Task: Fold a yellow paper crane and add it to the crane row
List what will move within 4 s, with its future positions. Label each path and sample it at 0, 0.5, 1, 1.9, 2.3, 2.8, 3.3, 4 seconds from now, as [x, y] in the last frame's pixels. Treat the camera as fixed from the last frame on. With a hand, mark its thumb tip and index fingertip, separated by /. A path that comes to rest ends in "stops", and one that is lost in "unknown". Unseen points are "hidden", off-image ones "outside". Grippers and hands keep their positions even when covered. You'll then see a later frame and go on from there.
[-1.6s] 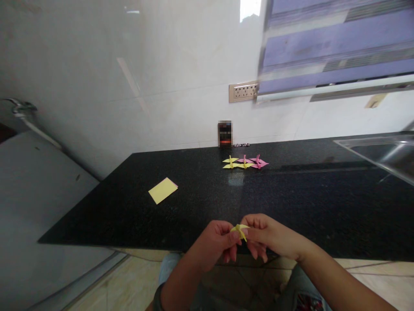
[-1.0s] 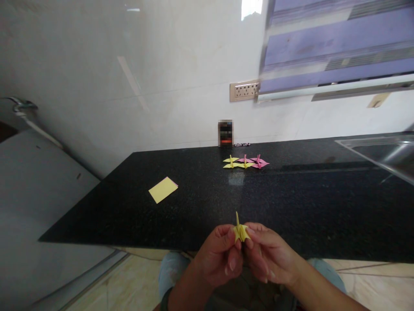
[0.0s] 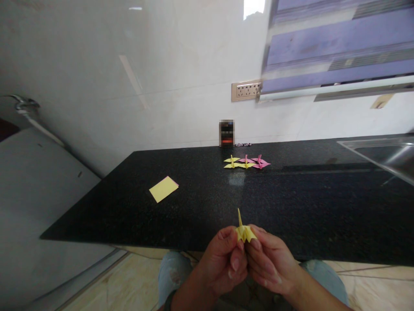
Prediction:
yellow paper crane: [245, 232] [244, 232] [250, 227] [242, 223] [240, 221] [245, 219] [226, 202] [242, 226]
left hand: [234, 232]/[240, 247] [234, 232]/[240, 247] [225, 227]/[228, 237] [231, 221]/[238, 237] [229, 220]/[237, 234] [233, 217]/[230, 226] [221, 203]/[220, 213] [233, 212]/[226, 224]
right hand: [250, 226]/[255, 246] [251, 226]/[256, 246] [258, 221]/[265, 240] [254, 219]/[258, 237] [257, 214]/[262, 237] [257, 216]/[269, 234] [260, 206]/[264, 218] [244, 215]/[246, 218]

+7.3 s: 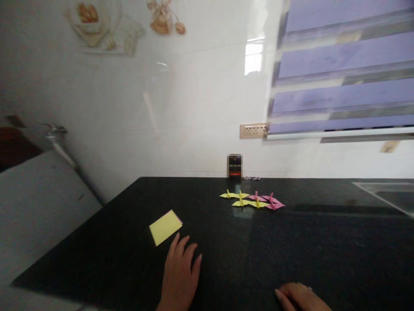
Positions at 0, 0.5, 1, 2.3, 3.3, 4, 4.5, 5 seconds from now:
yellow paper crane: [228, 195] [228, 195] [228, 195] [277, 215] stops
yellow paper sheet: [166, 227] [168, 225] [169, 225] [169, 223] [167, 225] [163, 214] [271, 297] [262, 309]
left hand: [198, 257]/[197, 246] [175, 237]/[170, 233] [176, 234]/[170, 237] [175, 234]/[171, 237] [174, 234]/[170, 236] [162, 224]/[165, 223] outside outside

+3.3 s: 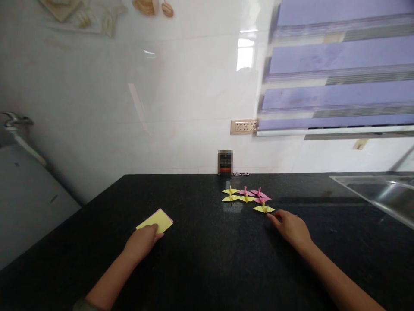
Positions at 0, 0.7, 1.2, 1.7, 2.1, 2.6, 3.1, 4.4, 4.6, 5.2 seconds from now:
yellow paper sheet: [155, 224] [150, 213] [260, 286] [251, 297] [252, 294] [250, 290] [249, 291] [252, 300] [252, 301] [253, 303]
left hand: [163, 232]/[158, 235] [149, 223]/[152, 221] outside/[261, 310] outside [231, 294]/[234, 299] [230, 293]/[231, 298] [228, 294]/[230, 294] [244, 290]/[247, 291] stops

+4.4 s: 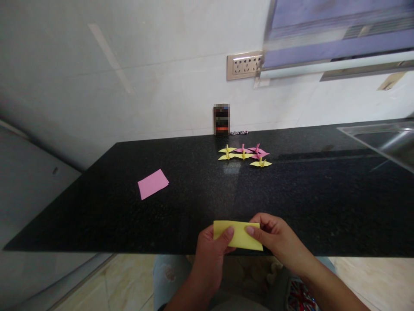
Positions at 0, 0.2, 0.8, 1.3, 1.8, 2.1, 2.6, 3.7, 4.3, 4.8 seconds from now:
yellow paper sheet: [238, 235] [238, 235] [239, 237] [239, 239] [240, 239] [241, 242] [242, 242] [243, 245] [241, 243] [242, 254]
left hand: [233, 228]/[236, 229] [232, 228]/[235, 229] [233, 230]/[237, 229] [229, 229]/[230, 228] [233, 235]/[235, 231] [234, 235]/[237, 228] [235, 233]/[241, 231] [236, 237]/[240, 233] [233, 238]/[233, 227] [237, 243]/[239, 249]
right hand: [248, 228]/[250, 234] [248, 228]/[251, 234] [249, 224]/[252, 235] [248, 228]/[250, 237] [249, 229]/[250, 237] [248, 228]/[248, 236] [247, 227]/[246, 236] [249, 227]/[249, 238] [250, 225]/[249, 236] [245, 233]/[247, 243]

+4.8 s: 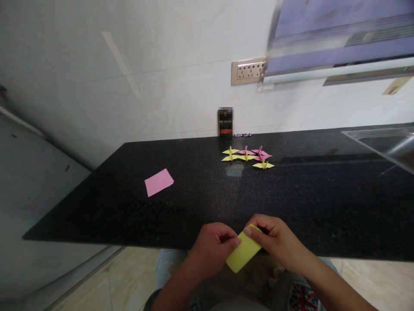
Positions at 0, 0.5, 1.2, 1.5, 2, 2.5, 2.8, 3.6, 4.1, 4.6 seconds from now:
yellow paper sheet: [243, 249] [241, 230] [233, 223] [235, 224] [238, 234] [238, 235] [235, 235] [240, 231] [236, 235] [238, 224]
left hand: [238, 238]/[240, 244] [236, 226]/[237, 231] [228, 223]/[230, 225] [227, 227]/[225, 221] [232, 228]/[237, 233] [234, 230]/[236, 230] [222, 219]/[223, 226] [232, 213]/[240, 212] [231, 214]/[239, 216] [228, 216]/[238, 217]
right hand: [246, 228]/[248, 239] [238, 225]/[234, 225] [244, 217]/[242, 226] [246, 218]/[244, 225] [244, 231]/[239, 235] [246, 230]/[242, 236] [256, 228]/[253, 234] [249, 221]/[246, 231] [258, 243]/[241, 239] [245, 222]/[250, 234]

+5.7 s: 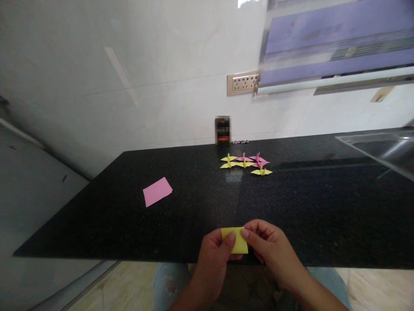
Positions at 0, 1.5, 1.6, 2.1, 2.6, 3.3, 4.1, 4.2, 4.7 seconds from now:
yellow paper sheet: [236, 240] [240, 249] [240, 249] [226, 234] [233, 237] [238, 251] [234, 241] stops
left hand: [235, 233]/[242, 235] [236, 238]/[238, 245] [236, 237]/[238, 245] [222, 227]/[222, 230] [228, 230]/[229, 233] [236, 237]/[239, 243] [229, 228]/[232, 233] stops
right hand: [242, 229]/[243, 236] [243, 239]/[245, 248] [243, 238]/[245, 250] [253, 232]/[256, 243] [243, 227]/[243, 241] [242, 234]/[243, 246] [238, 227]/[244, 241] [238, 228]/[241, 241] [242, 237]/[246, 252]

